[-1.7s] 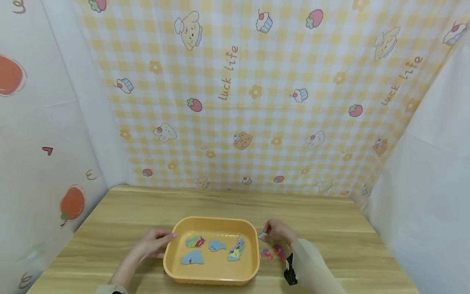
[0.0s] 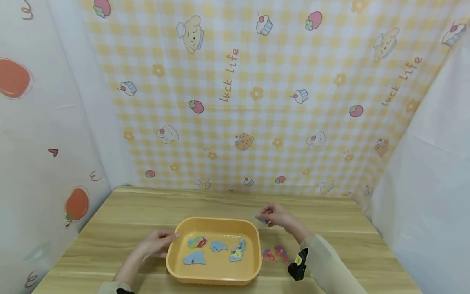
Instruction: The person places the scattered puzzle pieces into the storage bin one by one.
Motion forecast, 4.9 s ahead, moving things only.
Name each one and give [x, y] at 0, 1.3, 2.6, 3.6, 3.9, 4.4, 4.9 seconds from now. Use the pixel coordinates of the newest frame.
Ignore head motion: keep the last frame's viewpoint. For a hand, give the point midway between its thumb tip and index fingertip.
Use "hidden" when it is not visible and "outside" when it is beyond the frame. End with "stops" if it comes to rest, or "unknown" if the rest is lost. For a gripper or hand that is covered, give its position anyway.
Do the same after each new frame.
small light blue puzzle piece: [261, 220] [215, 260] stops
large purple and red puzzle piece: [281, 253] [281, 253] [281, 253] [281, 251] [282, 249] [281, 241] [271, 230]
right hand: [256, 218] [215, 258] [275, 246] [279, 253] [279, 252] [276, 241] [264, 228]

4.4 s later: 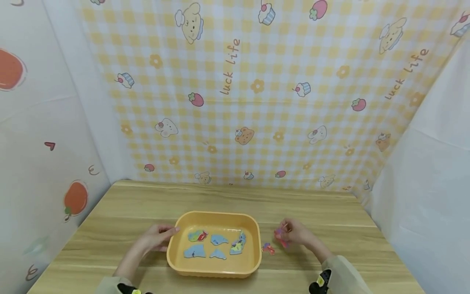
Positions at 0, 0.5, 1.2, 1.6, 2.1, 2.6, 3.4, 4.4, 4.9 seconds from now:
large purple and red puzzle piece: [281, 236] [271, 226] [235, 233] [216, 253] [211, 266] stops
small purple and red puzzle piece: [269, 247] [269, 247] [269, 247] [269, 247] [269, 247] [269, 247] [269, 247] [269, 244] [267, 227]
right hand: [276, 236] [264, 224] [228, 233] [211, 253] [204, 265] [223, 239] [267, 239] [268, 248] [262, 231]

